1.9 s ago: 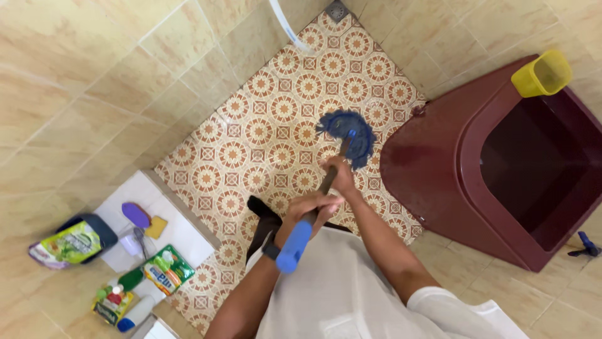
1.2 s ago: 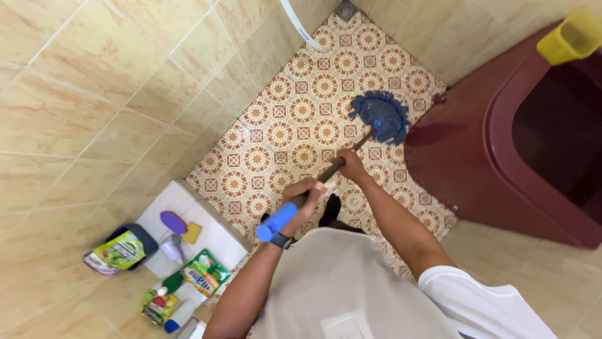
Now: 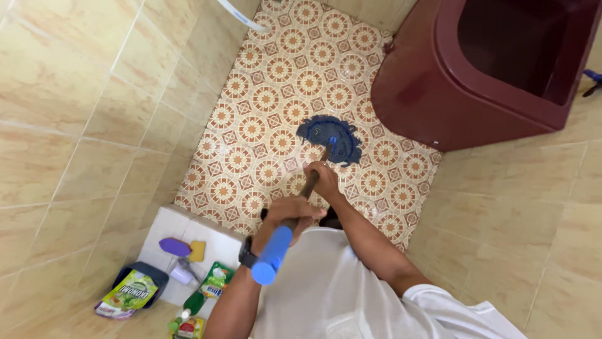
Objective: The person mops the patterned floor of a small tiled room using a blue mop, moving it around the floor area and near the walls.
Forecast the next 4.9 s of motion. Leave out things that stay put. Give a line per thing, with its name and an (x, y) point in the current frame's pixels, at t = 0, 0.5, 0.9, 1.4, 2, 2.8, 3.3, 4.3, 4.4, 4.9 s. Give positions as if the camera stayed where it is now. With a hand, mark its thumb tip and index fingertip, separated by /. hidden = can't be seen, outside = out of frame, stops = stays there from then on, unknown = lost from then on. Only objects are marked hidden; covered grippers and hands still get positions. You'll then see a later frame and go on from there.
blue mop with brown handle: (324, 158) (360, 167) (351, 162) (322, 190) (379, 161) (347, 171) (330, 185) (404, 188) (389, 182) (352, 174)
left hand: (315, 215)/(320, 215) (360, 222)/(368, 217) (321, 212)/(330, 211) (308, 189)/(315, 187) (381, 191)/(387, 191) (328, 183)/(337, 185) (321, 179)/(329, 178) (400, 226)/(413, 224) (380, 210)/(388, 209) (341, 169)/(349, 169)
right hand: (305, 169)/(309, 170) (345, 161)/(353, 164) (323, 170)/(329, 176) (318, 182)/(324, 193) (362, 150)/(366, 161) (338, 166)/(341, 171) (330, 184)/(333, 190) (389, 171)/(393, 182) (376, 169)/(380, 180) (350, 168)/(355, 179)

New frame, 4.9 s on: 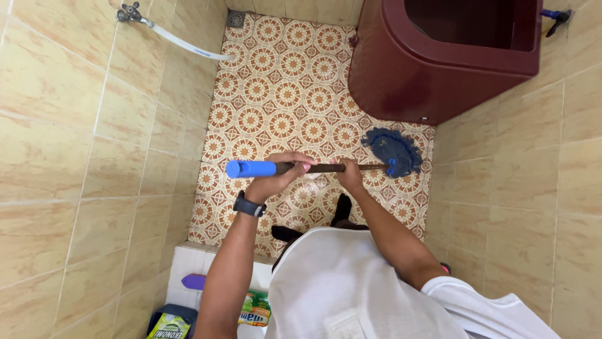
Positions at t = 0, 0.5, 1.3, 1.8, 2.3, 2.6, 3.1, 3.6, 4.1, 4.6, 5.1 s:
blue mop with brown handle: (329, 168) (341, 165) (414, 158) (361, 178) (309, 208) (300, 208) (325, 179) (306, 193) (233, 219) (252, 196) (268, 155)
left hand: (307, 166)/(315, 163) (329, 153)/(337, 151) (413, 192)/(424, 191) (346, 206)/(355, 203) (284, 250)/(292, 244) (273, 240)/(275, 234) (300, 200)/(302, 196) (277, 223)/(281, 219) (193, 260)/(191, 254) (218, 235)/(214, 231) (240, 176)/(241, 170)
right hand: (331, 162)/(340, 171) (342, 163)/(344, 170) (403, 148)/(407, 156) (353, 168)/(361, 175) (306, 199)/(316, 204) (304, 208)/(307, 205) (323, 175)/(330, 172) (308, 185)/(313, 184) (245, 207)/(246, 206) (260, 191)/(261, 188) (276, 156)/(278, 147)

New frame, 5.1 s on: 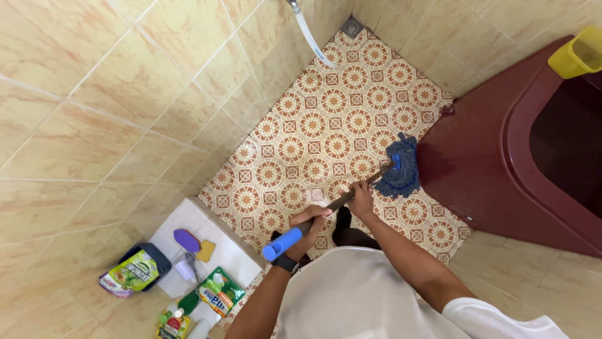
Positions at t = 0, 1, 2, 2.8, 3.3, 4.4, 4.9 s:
blue mop with brown handle: (344, 199) (284, 221) (356, 176) (350, 181) (411, 128) (348, 178) (359, 163)
left hand: (323, 216)/(328, 213) (249, 258)/(252, 253) (345, 205)/(353, 202) (338, 207)/(342, 201) (410, 143)/(414, 139) (347, 209)/(354, 207) (351, 187)/(357, 179)
right hand: (341, 193)/(347, 186) (295, 215)/(292, 211) (348, 168)/(354, 169) (347, 179)/(349, 175) (401, 123)/(402, 120) (341, 175)/(346, 173) (351, 160)/(360, 159)

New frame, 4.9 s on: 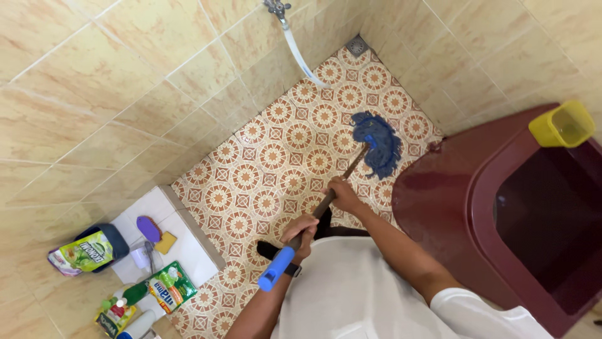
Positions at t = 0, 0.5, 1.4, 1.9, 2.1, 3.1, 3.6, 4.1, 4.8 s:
blue mop with brown handle: (326, 201) (383, 157) (287, 217) (293, 210) (308, 195) (314, 183) (246, 229) (270, 213) (303, 150)
left hand: (311, 227)/(317, 222) (379, 181)/(386, 178) (273, 258)/(280, 257) (277, 241)/(282, 233) (294, 222)/(296, 214) (300, 226)/(306, 219) (221, 273)/(225, 271) (252, 251)/(252, 246) (302, 187)/(306, 183)
right hand: (323, 192)/(332, 193) (373, 155)/(381, 143) (287, 204)/(293, 203) (291, 201)/(295, 199) (305, 189)/(312, 187) (311, 176)/(316, 161) (254, 215)/(252, 212) (273, 207)/(269, 203) (324, 178)/(326, 156)

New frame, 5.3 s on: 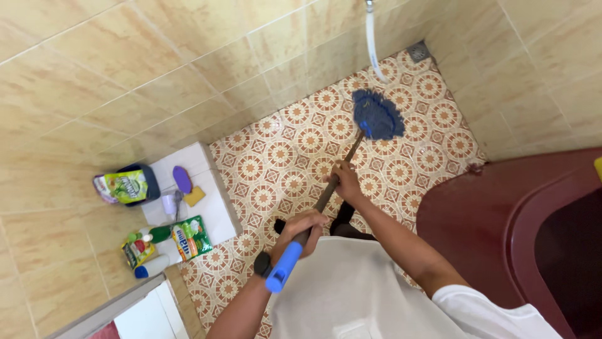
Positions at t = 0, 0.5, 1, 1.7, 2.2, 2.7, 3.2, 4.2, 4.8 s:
blue mop with brown handle: (331, 186) (298, 212) (322, 180) (289, 245) (262, 291) (292, 233) (277, 221) (233, 336) (256, 241)
left hand: (321, 222)/(326, 220) (281, 253)/(290, 248) (316, 219)/(316, 218) (279, 305)/(282, 303) outside (285, 282)/(285, 277) (284, 260)/(285, 258) outside (247, 293)/(246, 292)
right hand: (326, 177)/(334, 175) (294, 204)/(304, 206) (326, 174)/(325, 165) (291, 222)/(298, 218) (265, 269)/(276, 266) (292, 218)/(298, 215) (308, 206)/(302, 181) (251, 300)/(257, 296) (272, 226)/(260, 211)

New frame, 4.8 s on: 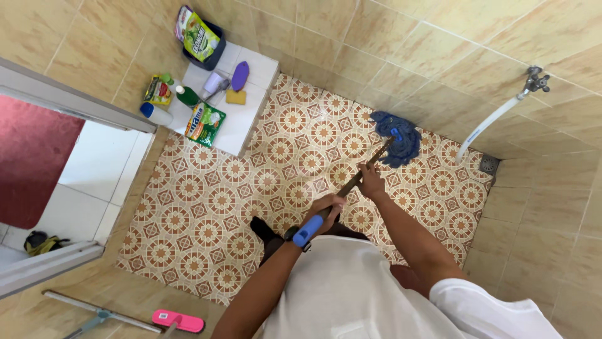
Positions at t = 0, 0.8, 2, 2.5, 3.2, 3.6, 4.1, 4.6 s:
blue mop with brown handle: (355, 179) (285, 214) (329, 169) (295, 202) (228, 251) (267, 216) (296, 200) (310, 193)
left hand: (341, 206)/(344, 204) (256, 255)/(260, 252) (319, 196)/(320, 194) (276, 239)/(280, 237) (196, 301)/(195, 294) (247, 252)/(249, 244) (280, 233)/(285, 231) (290, 213)/(299, 212)
right hand: (354, 181)/(357, 163) (288, 205)/(290, 195) (329, 178)/(330, 158) (296, 190)/(301, 186) (234, 238)/(249, 236) (279, 203)/(278, 201) (297, 186)/(307, 188) (303, 184)/(314, 191)

